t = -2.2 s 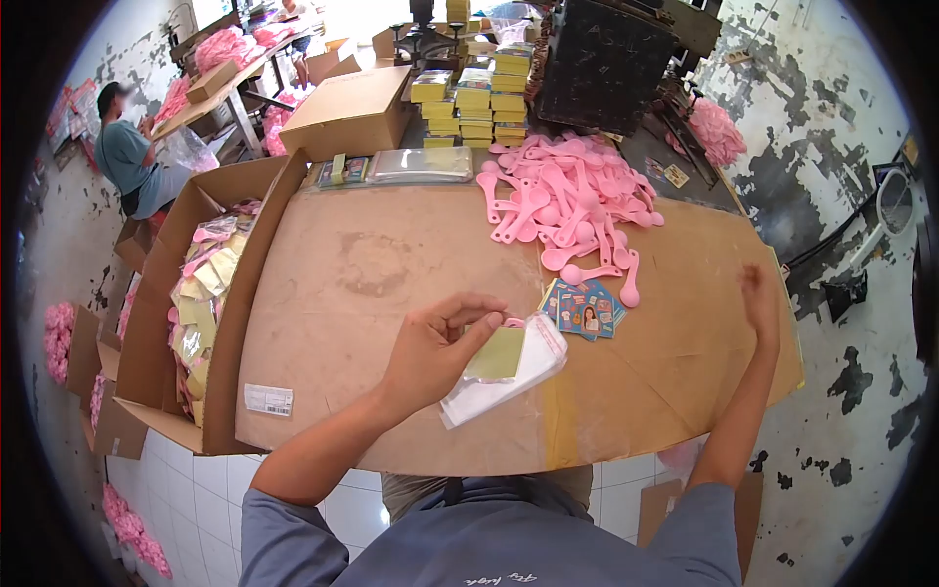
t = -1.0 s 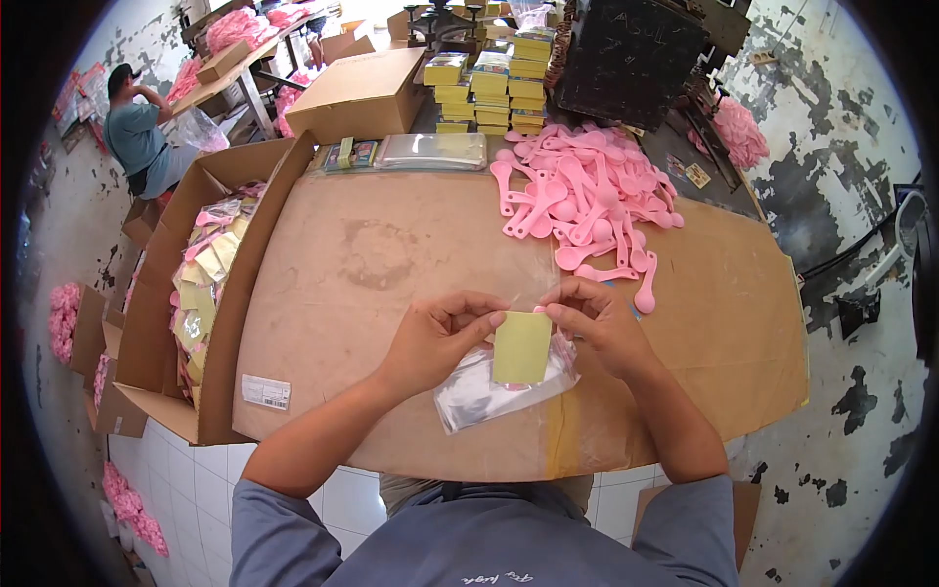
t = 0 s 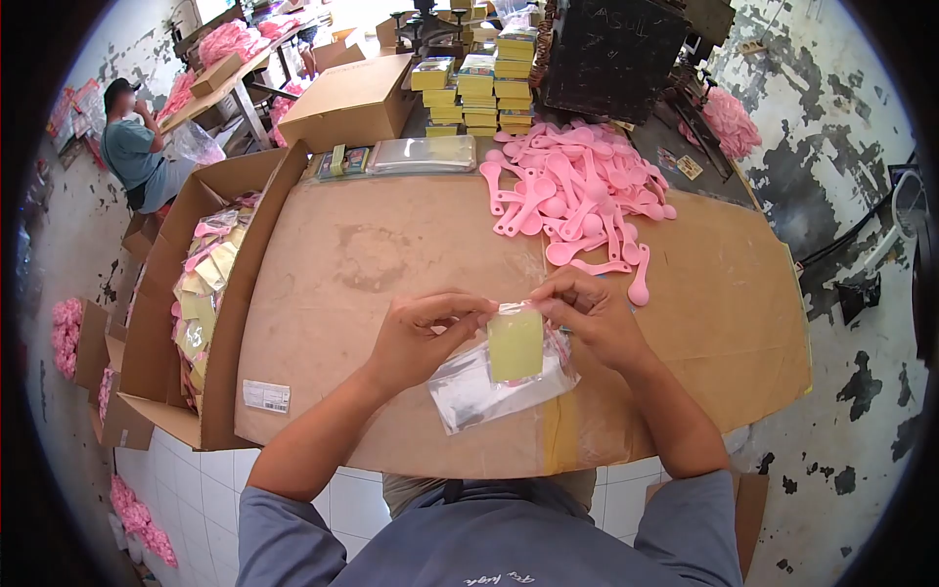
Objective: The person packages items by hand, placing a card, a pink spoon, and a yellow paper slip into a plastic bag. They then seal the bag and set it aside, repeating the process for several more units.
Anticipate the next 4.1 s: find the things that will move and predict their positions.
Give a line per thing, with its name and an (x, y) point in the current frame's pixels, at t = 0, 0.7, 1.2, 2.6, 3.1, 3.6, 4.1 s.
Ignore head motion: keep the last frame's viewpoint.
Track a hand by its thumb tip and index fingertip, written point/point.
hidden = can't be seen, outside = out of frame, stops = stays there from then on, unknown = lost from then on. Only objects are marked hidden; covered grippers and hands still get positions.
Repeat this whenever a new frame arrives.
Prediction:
clear bag with card and pink spoon: (515, 345) (512, 347) (503, 318) hidden hidden hidden hidden
clear plastic bag: hidden hidden hidden (489, 369) (486, 365) (478, 307) (477, 363)
blue picture card with yellow back: hidden hidden hidden (532, 372) (533, 369) (538, 340) (539, 326)
left hand: (475, 320)/(489, 307) (482, 316)/(484, 294) (476, 321)/(482, 307) (493, 336)/(490, 331) (480, 323)/(484, 323) (450, 304)/(468, 298) (494, 334)/(499, 332)
right hand: (543, 308)/(532, 300) (541, 312)/(535, 297) (541, 312)/(529, 279) (548, 371)/(539, 361) (549, 369)/(537, 357) (549, 337)/(544, 326) (555, 320)/(546, 294)

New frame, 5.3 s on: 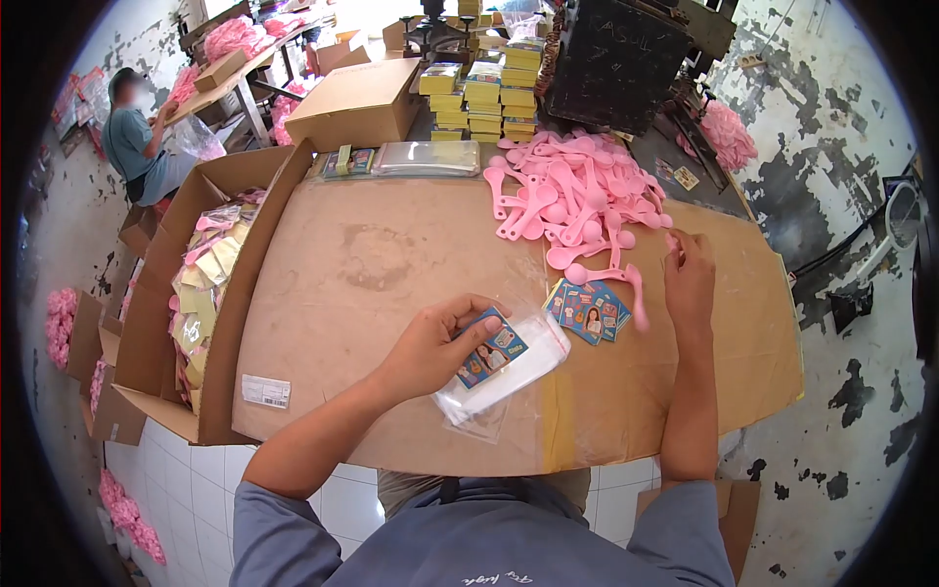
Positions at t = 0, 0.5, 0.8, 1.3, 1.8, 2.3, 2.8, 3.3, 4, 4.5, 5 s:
clear plastic bag: (481, 357) (490, 375) (489, 377) (482, 385) (487, 392) (513, 364) (498, 396) (497, 365) (506, 358) (518, 358) (521, 354)
blue picture card with yellow back: (489, 349) (499, 365) (497, 369) (470, 402) (487, 404) (513, 379) (497, 407) (497, 377) (506, 367) (518, 366) (521, 363)
pink plastic spoon: (671, 242) (560, 293) (548, 302) (514, 331) (503, 387) (506, 357) (496, 348) (487, 341) (491, 333) (502, 328) (507, 322)
left hand: (501, 325)/(507, 318) (510, 345)/(519, 334) (507, 336)/(522, 329) (509, 334)/(529, 330) (503, 344)/(525, 318) (505, 349)/(515, 299) (503, 357)/(517, 301) (487, 322)/(496, 289) (485, 311)/(494, 287) (489, 324)/(500, 309) (492, 321)/(502, 307)
right hand: (673, 248)/(674, 227) (578, 277)/(584, 233) (573, 290)/(588, 246) (559, 317)/(551, 281) (529, 353)/(528, 342) (547, 317)/(545, 301) (528, 319)/(526, 304) (735, 249)/(730, 234) (530, 341)/(528, 312) (551, 316)/(545, 305) (553, 324)/(546, 308)

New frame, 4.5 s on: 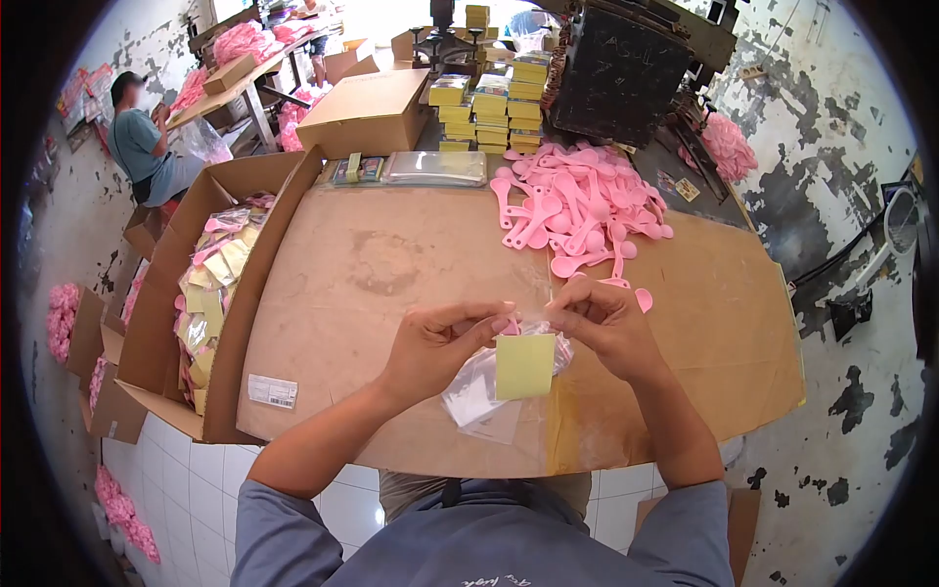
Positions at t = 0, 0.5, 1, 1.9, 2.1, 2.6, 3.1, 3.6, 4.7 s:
clear plastic bag: (524, 360) (527, 356) (523, 326) hidden hidden hidden hidden hidden hidden
blue picture card with yellow back: (524, 367) (527, 365) (523, 337) hidden hidden hidden hidden hidden hidden
pink plastic spoon: (509, 330) (513, 326) (501, 307) hidden hidden hidden hidden hidden hidden
clear plastic bag: hidden hidden (503, 386) (509, 372) (507, 370) (488, 324) (490, 354) (487, 378) (491, 350)
blue picture card with yellow back: (595, 321) (595, 321) (595, 321) (595, 321) (597, 324) (592, 304) (598, 287) (552, 307) (494, 349)
pink plastic spoon: (631, 322) (631, 322) (631, 322) (631, 322) (631, 322) (631, 322) (631, 322) hidden (640, 284)
left hand: (496, 326)/(507, 313) (499, 324)/(509, 311) (503, 334)/(504, 311) (511, 345)/(501, 326) (504, 339)/(495, 330) (498, 317)/(479, 264) (501, 325)/(492, 275) (512, 342)/(500, 279) (504, 321)/(510, 305)
right hand: (556, 319)/(550, 309) (557, 328)/(551, 312) (556, 328)/(552, 279) (680, 303)/(683, 307) (612, 325)/(625, 309) (617, 298)/(619, 287) (625, 274)/(625, 266) (582, 294)/(571, 281) (632, 284)/(636, 279)

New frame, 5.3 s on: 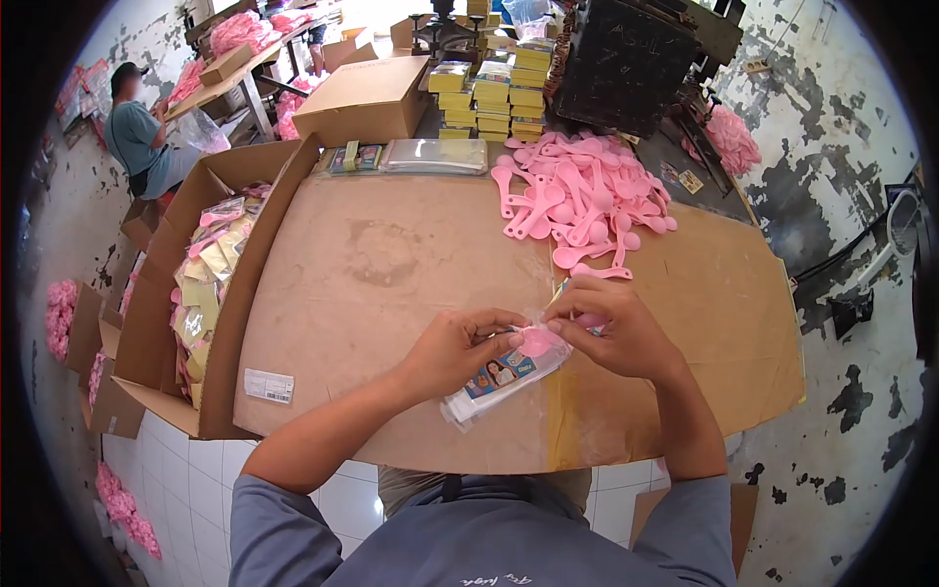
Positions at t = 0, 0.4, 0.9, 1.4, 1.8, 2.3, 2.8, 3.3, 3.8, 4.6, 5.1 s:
clear plastic bag: (494, 374) (491, 380) (464, 382) (499, 344) (494, 356) (488, 361) (482, 351) (483, 338) (514, 342) (518, 346) (514, 335)
blue picture card with yellow back: (497, 373) (495, 390) (462, 397) (509, 338) (492, 359) (485, 367) (481, 350) (487, 334) (514, 339) (520, 346) (515, 332)
pink plastic spoon: (558, 333) (488, 377) (458, 387) (504, 342) (480, 387) (473, 384) (466, 382) (470, 368) (506, 378) (510, 382) (505, 372)
left hand: (518, 340)/(524, 331) (512, 339)/(525, 331) (507, 330)/(529, 326) (499, 335)/(519, 296) (504, 332)/(516, 298) (493, 329)/(493, 283) (485, 306)/(496, 281) (485, 297)/(499, 291) (491, 307)/(502, 298) (486, 319)/(497, 305) (483, 308)/(486, 293)
right hand: (557, 331)/(549, 315) (555, 317)/(495, 288) (528, 340)/(512, 322) (545, 302)/(538, 293) (518, 310)/(507, 288) (504, 308)/(501, 284) (729, 254)/(725, 251) (679, 262)/(677, 247) (537, 312)/(531, 295) (556, 322)/(541, 313) (537, 330)/(527, 300)

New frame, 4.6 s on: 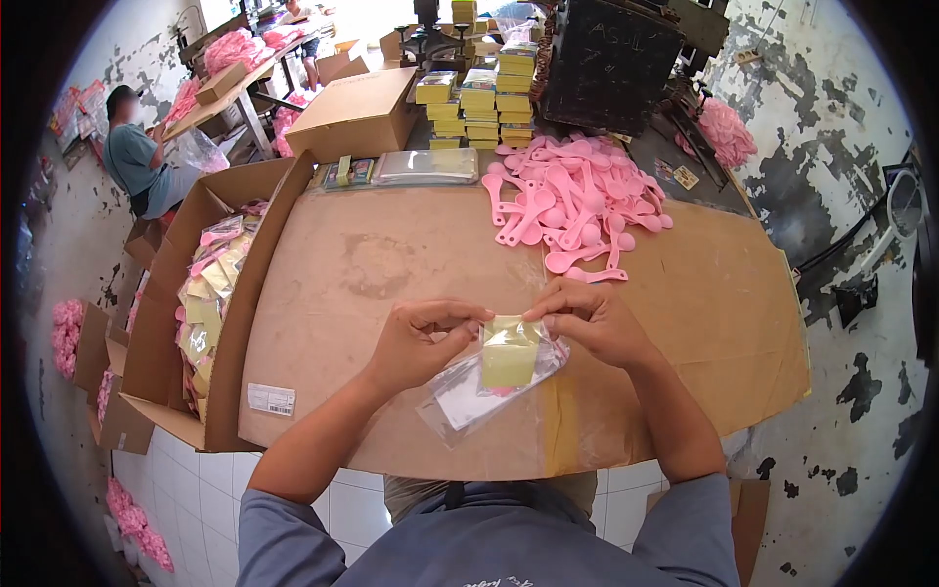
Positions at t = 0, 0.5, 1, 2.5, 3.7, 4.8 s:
clear plastic bag: (509, 354) (504, 343) (358, 224) hidden hidden hidden
blue picture card with yellow back: (509, 354) (504, 340) (347, 216) hidden hidden hidden
pink plastic spoon: (502, 389) (497, 380) (391, 236) hidden hidden hidden
blue picture card with yellow back: (585, 315) (585, 315) (585, 315) (531, 346) (492, 370) (518, 358)
pink plastic spoon: (596, 274) (596, 274) (596, 274) (596, 274) (549, 328) (497, 373)
left hand: (475, 328)/(486, 314) (472, 317)/(476, 302) (330, 242)/(346, 228) (511, 355)/(513, 314) (505, 345)/(514, 324) (505, 375)/(521, 328)
right hand: (546, 328)/(530, 319) (527, 337)/(517, 307) (579, 284)/(577, 260) (539, 335)/(538, 308) (584, 314)/(565, 300) (535, 329)/(534, 320)

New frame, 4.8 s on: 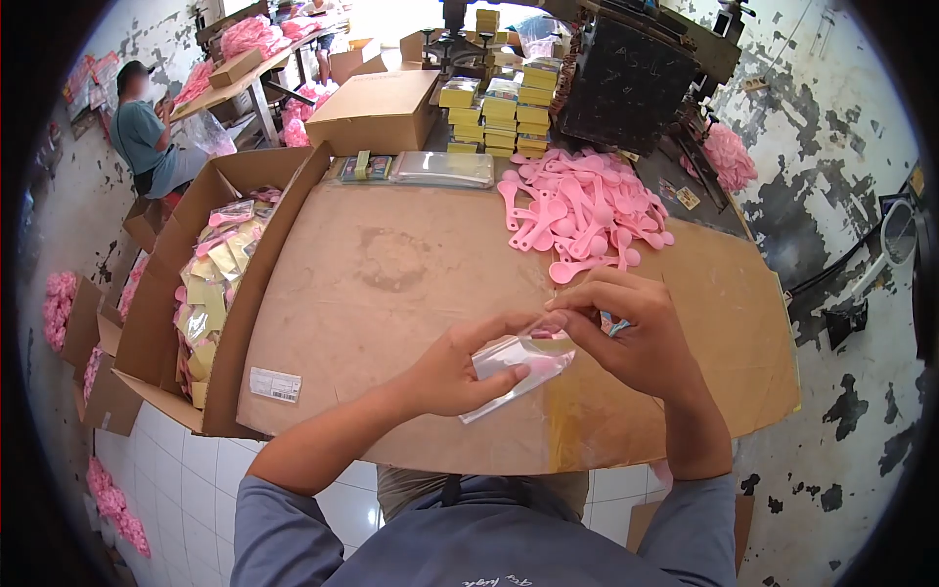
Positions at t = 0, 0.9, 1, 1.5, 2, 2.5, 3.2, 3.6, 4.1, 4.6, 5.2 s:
clear plastic bag: (521, 360) (505, 381) (506, 381) (516, 359) (516, 356) (527, 347) (529, 351) (530, 335) (219, 249) hidden hidden
blue picture card with yellow back: (543, 348) (508, 380) (508, 382) (516, 365) (518, 359) (527, 347) (530, 350) (530, 332) (219, 253) hidden hidden
pink plastic spoon: (521, 362) (490, 407) (493, 412) (501, 392) (510, 390) (520, 384) (524, 391) (527, 375) hidden hidden hidden
blue picture card with yellow back: hidden hidden hidden (592, 317) (592, 317) (592, 317) (592, 317) (592, 317) (592, 317) (591, 310) (556, 374)
left hand: (526, 366)/(542, 323) (510, 340)/(517, 305) (509, 341)/(517, 308) (508, 320)/(518, 292) (501, 310)/(516, 298) (506, 323)/(517, 313) (506, 325)/(518, 316) (512, 322)/(519, 308) (339, 231)/(363, 201) (511, 346)/(507, 335) (482, 312)/(486, 298)
right hand: (561, 322)/(560, 313) (537, 315)/(536, 297) (570, 280)/(573, 269) (751, 301)/(757, 284) (537, 348)/(530, 316) (553, 320)/(545, 310) (557, 330)/(549, 315) (556, 340)/(545, 318) (612, 313)/(620, 290) (610, 307)/(616, 298) (572, 361)/(568, 354)

